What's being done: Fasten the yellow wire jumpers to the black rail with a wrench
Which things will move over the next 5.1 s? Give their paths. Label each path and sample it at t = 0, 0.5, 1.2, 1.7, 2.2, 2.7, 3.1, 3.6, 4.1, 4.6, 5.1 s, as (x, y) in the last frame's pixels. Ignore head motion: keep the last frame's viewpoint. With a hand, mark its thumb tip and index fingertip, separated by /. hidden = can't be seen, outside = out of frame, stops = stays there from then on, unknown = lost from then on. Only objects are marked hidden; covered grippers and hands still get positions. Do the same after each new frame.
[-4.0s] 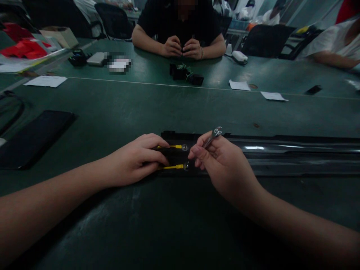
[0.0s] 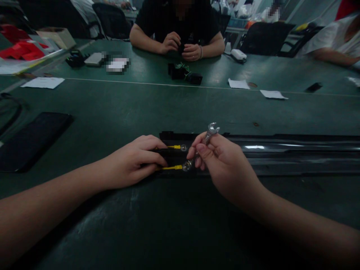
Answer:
silver combination wrench: (204, 143) (201, 146) (201, 145) (201, 146) (206, 146) (204, 145) (202, 144) (201, 151) (207, 144) (204, 145) (204, 145)
right hand: (196, 145)/(192, 151) (195, 147)/(188, 151) (196, 147)/(188, 152) (194, 149)/(186, 155) (194, 148)/(194, 155) (198, 142)/(190, 151) (196, 144)/(188, 154) (194, 150)/(184, 160) (195, 145)/(195, 157) (197, 144)/(188, 152) (197, 145)/(189, 152)

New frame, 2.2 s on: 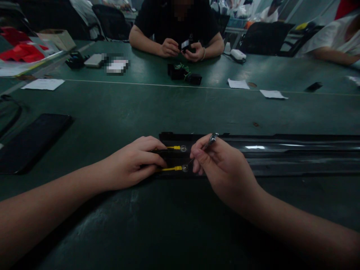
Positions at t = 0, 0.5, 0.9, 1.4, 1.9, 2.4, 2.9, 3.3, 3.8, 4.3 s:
right hand: (193, 149)/(193, 156) (198, 143)/(189, 151) (196, 145)/(188, 155) (193, 151)/(183, 161) (194, 146)/(194, 158) (197, 144)/(188, 153) (196, 146)/(188, 153) (199, 146)/(188, 153) (193, 143)/(192, 154) (191, 147)/(192, 155)

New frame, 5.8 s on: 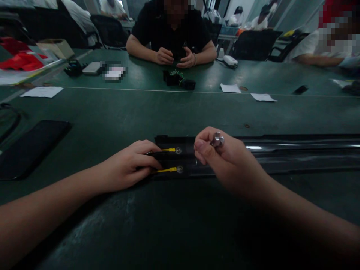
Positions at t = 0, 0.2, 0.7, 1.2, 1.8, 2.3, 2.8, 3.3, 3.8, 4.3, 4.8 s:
silver combination wrench: (211, 146) (204, 156) (202, 157) (197, 155) (199, 158) (200, 153) (198, 154) (199, 154) (199, 152) (198, 153) (201, 155)
right hand: (194, 143)/(196, 155) (191, 158)/(192, 166) (186, 164)/(188, 166) (189, 159)/(184, 161) (188, 161)/(185, 165) (186, 156)/(190, 162) (190, 158)/(185, 162) (189, 155)/(186, 161) (185, 155)/(188, 159) (188, 154)/(185, 159) (186, 158)/(189, 162)

